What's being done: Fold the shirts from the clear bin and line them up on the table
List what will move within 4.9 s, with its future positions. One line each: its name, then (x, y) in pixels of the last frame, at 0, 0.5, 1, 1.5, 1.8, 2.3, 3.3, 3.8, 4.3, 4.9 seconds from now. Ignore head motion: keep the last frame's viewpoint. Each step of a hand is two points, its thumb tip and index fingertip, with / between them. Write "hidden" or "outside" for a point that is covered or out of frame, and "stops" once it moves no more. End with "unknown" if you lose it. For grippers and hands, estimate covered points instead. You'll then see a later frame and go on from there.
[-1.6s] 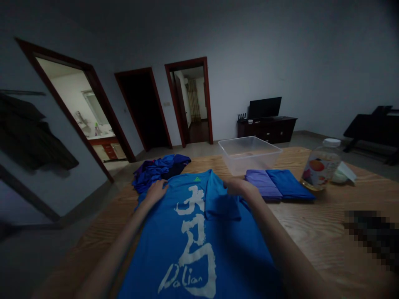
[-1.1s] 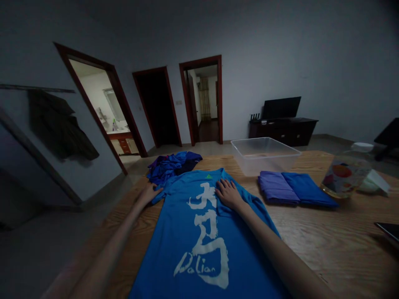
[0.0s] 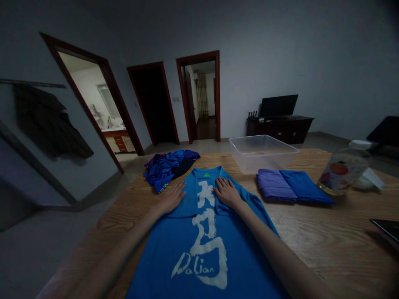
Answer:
light blue Dalian T-shirt: (204, 229) (209, 227) (208, 225) (208, 200) (206, 198) (205, 210) (207, 212) (207, 213) (209, 213) (211, 215)
left hand: (185, 192)/(186, 184) (197, 174)/(194, 172) (200, 172)/(195, 171) (196, 141)/(194, 139) (192, 158)/(192, 154) (180, 210)/(191, 208) (178, 221)/(176, 213) (182, 217)/(178, 208) (180, 217)/(174, 208) (180, 224)/(174, 212)
right hand: (213, 189)/(216, 180) (222, 174)/(224, 170) (217, 171)/(220, 169) (221, 135)/(222, 135) (224, 150)/(223, 148) (233, 206)/(228, 202) (248, 200)/(251, 202) (245, 196)/(252, 199) unknown

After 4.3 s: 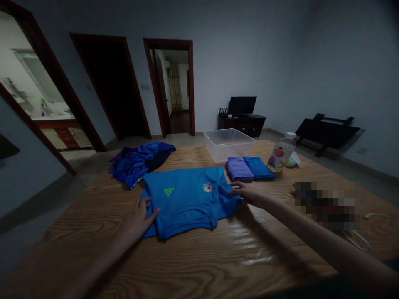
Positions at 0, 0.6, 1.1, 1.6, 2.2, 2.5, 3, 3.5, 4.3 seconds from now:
light blue Dalian T-shirt: (187, 199) (189, 200) (189, 200) (190, 197) (191, 196) (192, 197) (191, 196) (192, 198) (194, 213)
left hand: (158, 206)/(152, 200) (159, 213)/(152, 204) (158, 182)/(150, 188) unknown

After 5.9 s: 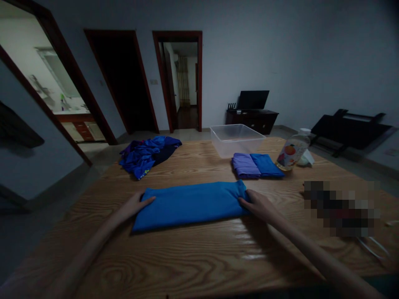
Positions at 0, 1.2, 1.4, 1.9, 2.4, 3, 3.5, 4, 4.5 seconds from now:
light blue Dalian T-shirt: (192, 205) (193, 217) (190, 217) (182, 218) (188, 216) (188, 215) (181, 221) (200, 219) (211, 227)
left hand: (156, 196)/(151, 195) (168, 195)/(170, 193) (169, 206)/(167, 196) (165, 209)/(168, 197) (175, 233)/(176, 210) (167, 200)/(166, 198) (162, 204)/(162, 200) (211, 222)/(210, 201) (226, 201)/(223, 186)
right hand: (240, 198)/(246, 202) (166, 223)/(161, 219) (162, 235)/(155, 228) (181, 247)/(174, 218) (204, 213)/(203, 196) (174, 248)/(174, 246) (200, 229)/(197, 222) (224, 212)/(228, 215) (240, 220)/(239, 214)

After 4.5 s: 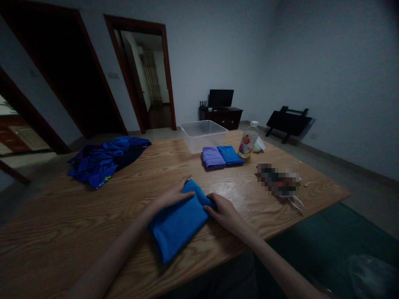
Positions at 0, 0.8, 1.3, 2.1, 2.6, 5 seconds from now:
light blue Dalian T-shirt: (181, 219) (196, 192) (199, 203) (198, 171) (197, 159) (194, 162)
left hand: (193, 192)/(192, 178) (186, 178)/(186, 173) (196, 208)/(197, 201) unknown
right hand: (206, 206)/(205, 201) (206, 170)/(203, 168) (218, 213)/(212, 208) (231, 214)/(226, 201) (231, 214)/(226, 202) (247, 239)/(247, 234)

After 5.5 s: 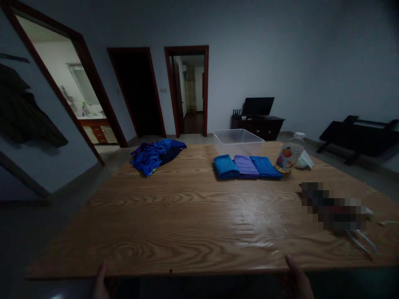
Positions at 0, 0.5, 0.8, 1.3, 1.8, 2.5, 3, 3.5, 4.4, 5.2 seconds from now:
left hand: (108, 259)/(112, 259) (163, 218)/(161, 228) (194, 169)/(195, 176) (197, 179)/(196, 184) (196, 180)/(195, 183) (191, 178)/(189, 181) (189, 178)/(188, 181) (189, 178)/(188, 181) (189, 178)/(188, 181) (147, 166)/(150, 166)

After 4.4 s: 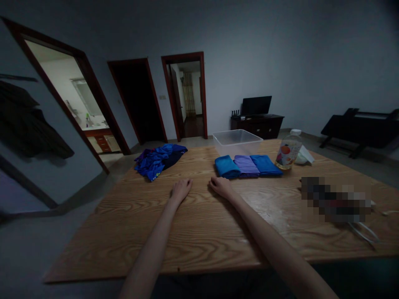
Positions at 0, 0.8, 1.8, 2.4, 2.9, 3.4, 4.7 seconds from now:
dark royal blue shirt: (154, 162) (155, 161) (188, 185) (202, 196) (197, 216) (191, 219) (204, 205)
left hand: (191, 181)/(191, 184) (151, 171)/(154, 172) (181, 143)/(173, 153) (180, 134)/(172, 140) (175, 230)/(183, 209) unknown
right hand: (210, 182)/(213, 185) (210, 182)/(213, 185) (205, 179)/(204, 183) (224, 158)/(224, 165) (228, 243)/(218, 224) (235, 197)/(228, 199) (212, 177)/(209, 141)

